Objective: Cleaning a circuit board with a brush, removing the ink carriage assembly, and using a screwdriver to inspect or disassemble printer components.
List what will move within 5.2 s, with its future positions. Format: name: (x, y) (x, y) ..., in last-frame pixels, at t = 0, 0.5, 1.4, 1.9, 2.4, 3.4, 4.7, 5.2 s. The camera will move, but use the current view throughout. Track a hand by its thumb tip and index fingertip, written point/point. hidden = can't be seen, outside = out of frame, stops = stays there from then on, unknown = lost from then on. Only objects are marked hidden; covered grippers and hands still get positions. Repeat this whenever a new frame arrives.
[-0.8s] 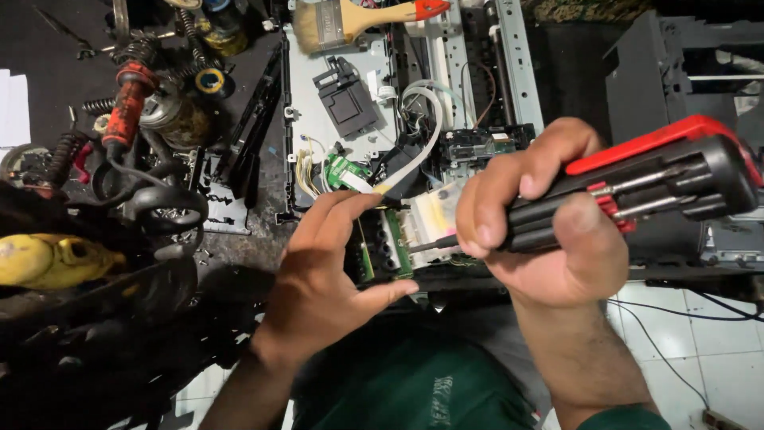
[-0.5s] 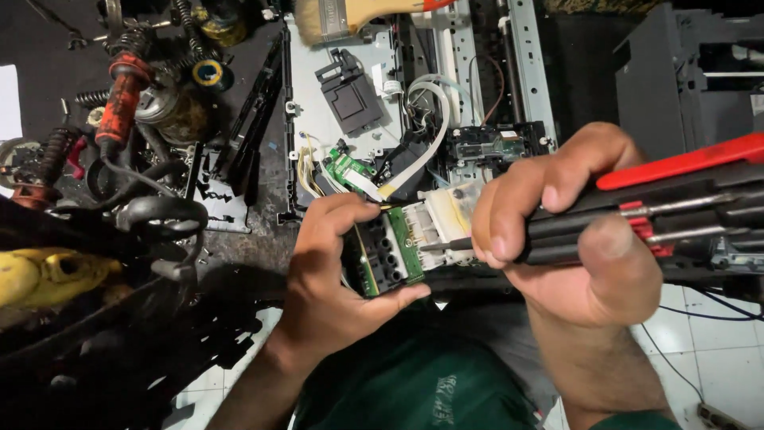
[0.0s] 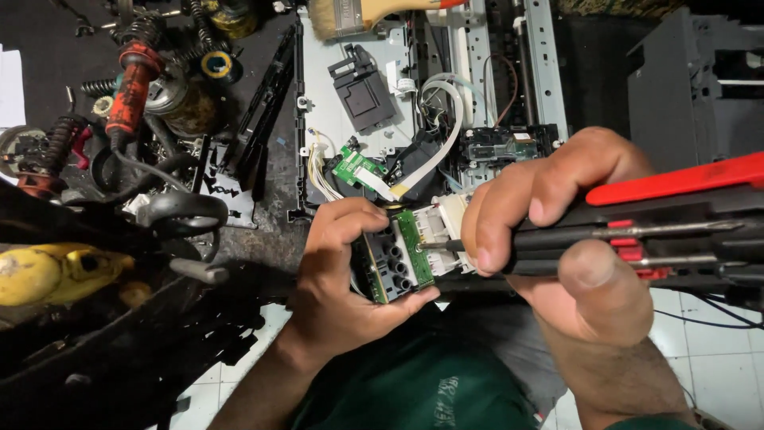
black and red multi-bit screwdriver: (624, 235) (610, 253) (625, 248) (629, 225) (617, 199) (628, 295) (622, 225) (600, 208)
right hand: (580, 254)/(549, 211) (613, 313)/(548, 216) (692, 352)/(591, 230) (641, 256)/(611, 195) (618, 192)/(672, 116) (697, 382)/(671, 244) outside/(753, 119) outside/(711, 67)

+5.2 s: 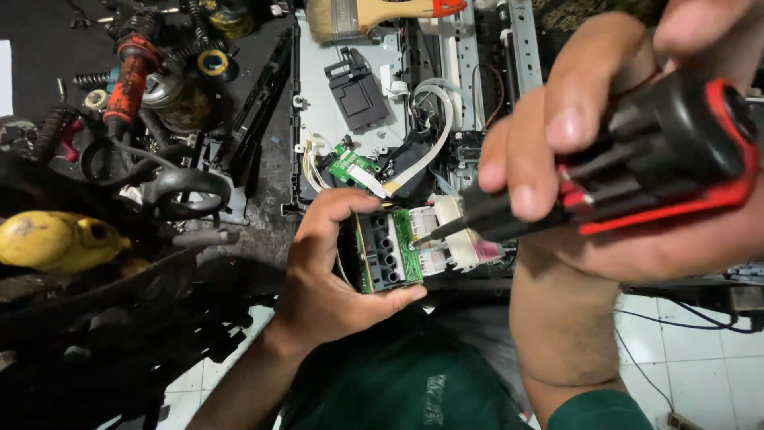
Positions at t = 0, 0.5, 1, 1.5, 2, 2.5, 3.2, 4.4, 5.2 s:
black and red multi-bit screwdriver: (581, 184) (583, 185) (571, 171) (567, 174) (573, 172) (572, 187) (571, 157) (591, 178) (575, 182)
right hand: (722, 173)/(672, 57) (637, 239)/(691, 35) (561, 239)/(662, 25) outside (762, 129)/(634, 76) (712, 119)/(563, 142) outside/(658, 61) (735, 208)/(609, 104) outside/(668, 86)

